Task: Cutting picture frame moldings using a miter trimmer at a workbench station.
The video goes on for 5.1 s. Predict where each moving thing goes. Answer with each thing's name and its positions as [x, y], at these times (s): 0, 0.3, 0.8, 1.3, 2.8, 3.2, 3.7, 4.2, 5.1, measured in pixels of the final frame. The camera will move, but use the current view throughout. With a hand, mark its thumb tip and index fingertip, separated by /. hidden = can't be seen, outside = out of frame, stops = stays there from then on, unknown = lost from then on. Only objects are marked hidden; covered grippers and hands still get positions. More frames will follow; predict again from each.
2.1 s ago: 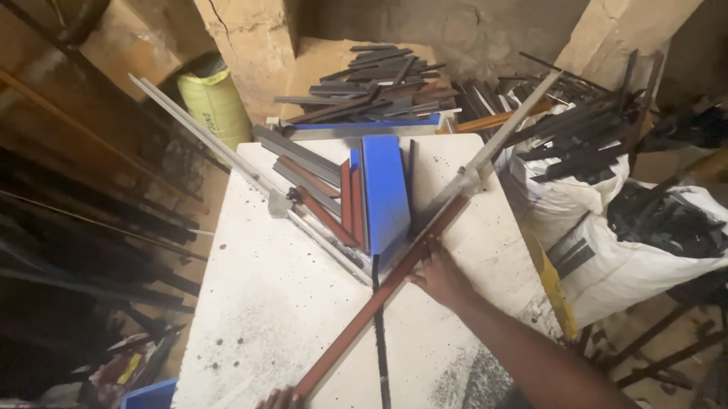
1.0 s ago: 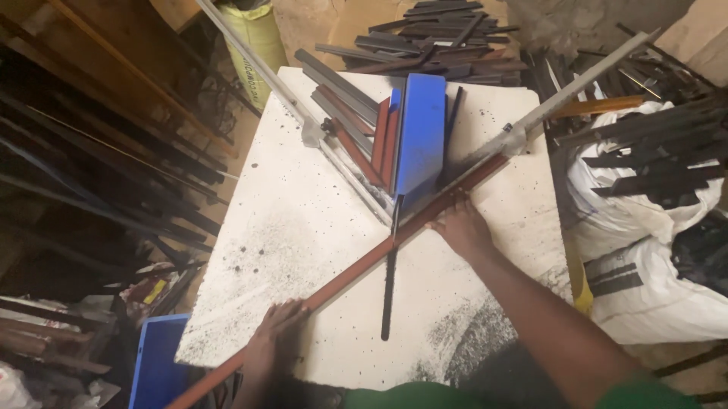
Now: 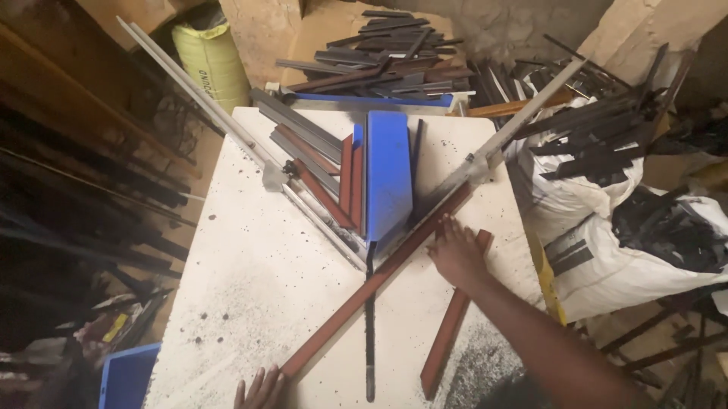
long red-brown molding strip: [364, 293] [343, 305] [329, 312] [297, 367] [317, 331] [272, 376] [348, 327] [356, 291] [277, 378]
short red-brown molding piece 2: hidden hidden hidden [445, 306] [474, 325] stops
short red-brown molding piece 3: hidden hidden hidden hidden hidden [440, 291] [465, 311] stops
left hand: [289, 397]/[285, 366] [281, 400]/[283, 360] [271, 395]/[291, 354] [295, 382]/[310, 360] [278, 383]/[292, 354] [280, 380]/[290, 357] [347, 343]/[358, 322] [277, 392]/[280, 364] [277, 390]/[290, 365]
right hand: [425, 249]/[438, 238] [411, 247]/[439, 213] [411, 242]/[442, 208] [438, 304]/[445, 277] [404, 256]/[438, 215] [423, 299]/[429, 268] [388, 307]/[403, 271] [407, 251]/[431, 220] [414, 289]/[420, 255]

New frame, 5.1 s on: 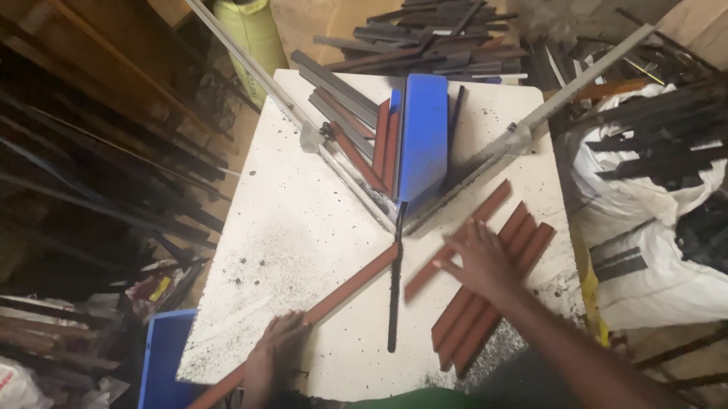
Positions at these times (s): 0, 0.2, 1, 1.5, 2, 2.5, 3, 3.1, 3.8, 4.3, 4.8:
long red-brown molding strip: [296, 329] [327, 318] [380, 263] [338, 287] [301, 327] [372, 284] [378, 263] [360, 274] [301, 338] [365, 306] [379, 268]
short red-brown molding piece 4: [458, 241] [465, 258] [487, 264] stops
short red-brown molding piece 5: hidden hidden hidden hidden [470, 252] [483, 263] stops
short red-brown molding piece 6: hidden hidden hidden hidden hidden hidden hidden hidden [464, 237] [476, 265] [476, 265]
left hand: [295, 341]/[309, 320] [333, 323]/[342, 312] [311, 360]/[308, 316] [297, 323]/[315, 310] [304, 331]/[320, 319] [357, 309]/[366, 290] [302, 355]/[304, 318] [296, 333]/[305, 311] [300, 352]/[315, 326] [378, 294]/[377, 278] [325, 357]/[319, 313]
right hand: [435, 261]/[444, 230] [437, 285]/[448, 261] [434, 229]/[466, 206] [433, 224]/[468, 190] [448, 269]/[457, 242] [429, 251]/[444, 230] [440, 223]/[467, 200] [439, 222]/[468, 191] [446, 252]/[467, 222] [412, 293]/[428, 259] [443, 228]/[464, 209]

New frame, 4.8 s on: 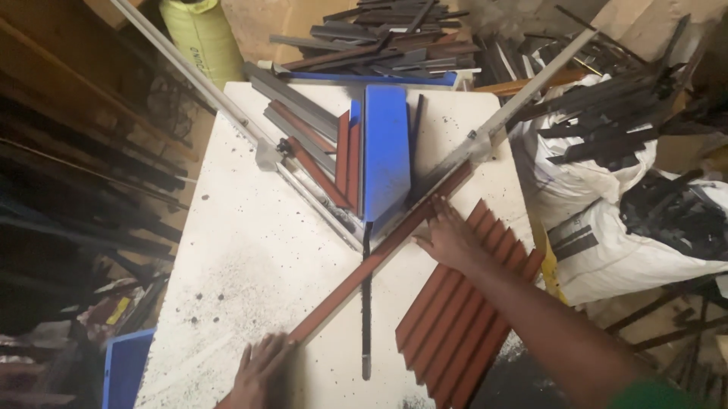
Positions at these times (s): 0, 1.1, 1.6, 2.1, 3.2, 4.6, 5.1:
long red-brown molding strip: [350, 284] [279, 357] [381, 266] [410, 226] hidden hidden hidden
short red-brown molding piece 8: hidden hidden hidden hidden [432, 277] [329, 226] [317, 209]
left hand: [299, 385]/[290, 339] [289, 357]/[304, 339] [344, 299]/[348, 289] [264, 337]/[262, 324] [319, 334]/[322, 316] [345, 242]/[332, 207] [354, 233]/[325, 188]
right hand: [414, 237]/[434, 214] [422, 272]/[431, 242] [392, 280]/[405, 246] [403, 245]/[430, 210] [443, 274]/[437, 244] unknown

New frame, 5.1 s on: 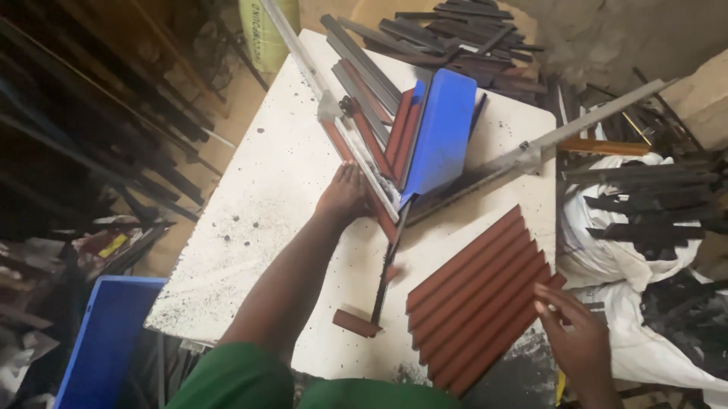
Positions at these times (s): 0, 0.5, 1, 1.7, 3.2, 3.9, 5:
short red-brown molding piece 5: [472, 289] [472, 289] [472, 289] [472, 289] [472, 289] [472, 289] [462, 316]
short red-brown molding piece 6: [468, 275] [468, 275] [468, 275] [468, 275] [429, 267] [358, 201] [323, 215]
short red-brown molding piece 7: [464, 258] [454, 271] [370, 232] [363, 194] [282, 256] [245, 252] [245, 252]
short red-brown molding piece 8: [358, 180] [348, 192] [269, 235] [269, 235] [262, 266] [230, 259] [230, 259]
left hand: [376, 217]/[360, 166] [367, 222]/[356, 181] [348, 266]/[338, 239] [370, 223]/[354, 177] [313, 274]/[301, 255] [345, 202]/[354, 177] [351, 234]/[340, 200]
right hand: [536, 304]/[537, 288] [502, 238]/[489, 227] [429, 265]/[432, 252] [514, 306]/[515, 293] [492, 294]/[495, 282] [531, 339]/[528, 327] [517, 272]/[512, 266]

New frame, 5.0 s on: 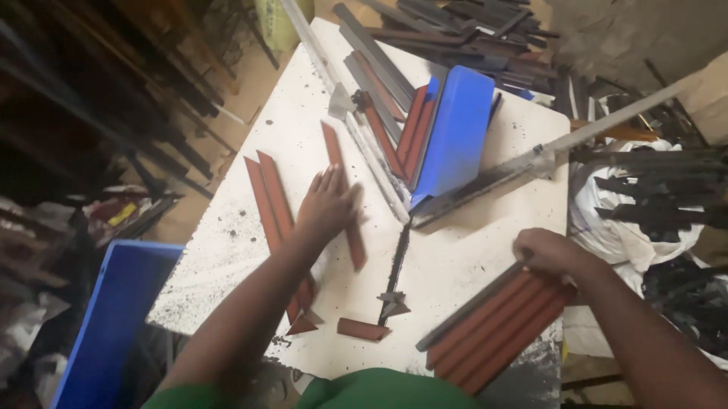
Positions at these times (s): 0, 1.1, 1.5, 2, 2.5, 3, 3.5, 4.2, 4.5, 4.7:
short red-brown molding piece 3: [491, 325] [491, 325] [491, 325] [491, 325] [491, 325] [491, 325] [491, 325] [474, 307] [402, 244] [377, 226]
short red-brown molding piece 4: [481, 316] [481, 316] [481, 316] [475, 324] [367, 245] [361, 189] [359, 177] [310, 225] [276, 240] [276, 240]
short red-brown molding piece 5: [473, 304] [370, 183] [363, 178] [333, 202] [265, 246] stops
short red-brown molding piece 6: [344, 195] [260, 245] stops
left hand: [365, 219]/[355, 184] [379, 216]/[367, 169] [381, 214]/[366, 161] [363, 236]/[349, 197] [371, 257]/[355, 228] [368, 201]/[362, 168] [378, 214]/[360, 160] [330, 246]/[318, 217] [370, 270]/[358, 238] [381, 236]/[368, 209]
right hand: [528, 264]/[524, 258] [527, 305]/[526, 293] [549, 315]/[547, 301] [529, 277]/[524, 268] [435, 269]/[436, 258] [546, 307]/[542, 298] [566, 330]/[567, 318] [522, 303]/[526, 294] [451, 280]/[452, 267] [462, 274]/[458, 261]

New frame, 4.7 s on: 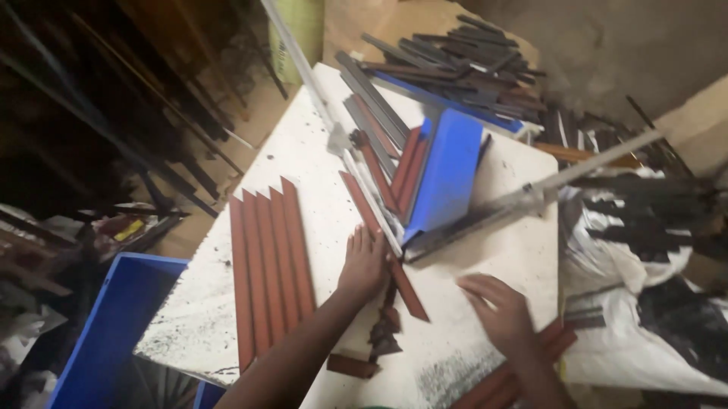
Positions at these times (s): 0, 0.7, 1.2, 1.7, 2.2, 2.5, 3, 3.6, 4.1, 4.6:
short red-brown molding piece 1: [527, 371] [527, 371] [527, 371] [527, 371] [527, 371] [527, 371] [527, 371] outside [378, 285] [359, 237]
short red-brown molding piece 2: [507, 365] [507, 365] [496, 388] [464, 331] [372, 254] [363, 217] [369, 210] [342, 229] [300, 260] [300, 260]
short red-brown molding piece 3: [384, 247] [372, 213] [365, 213] [305, 273] [278, 266] stops
left hand: [387, 257]/[375, 230] [381, 240]/[367, 189] [377, 241]/[367, 191] [320, 290]/[312, 260] [375, 253]/[365, 227] [357, 217]/[360, 193] [374, 234]/[359, 184] [367, 239]/[351, 202] [361, 294]/[351, 266] [363, 230]/[354, 209]
right hand: [469, 297]/[465, 282] [564, 359]/[562, 345] [546, 342]/[533, 318] [524, 332]/[533, 327] [449, 301]/[447, 291] [526, 349]/[526, 337] [569, 370]/[571, 359] [567, 358]/[553, 340] [441, 329]/[443, 304] [522, 368]/[528, 353]

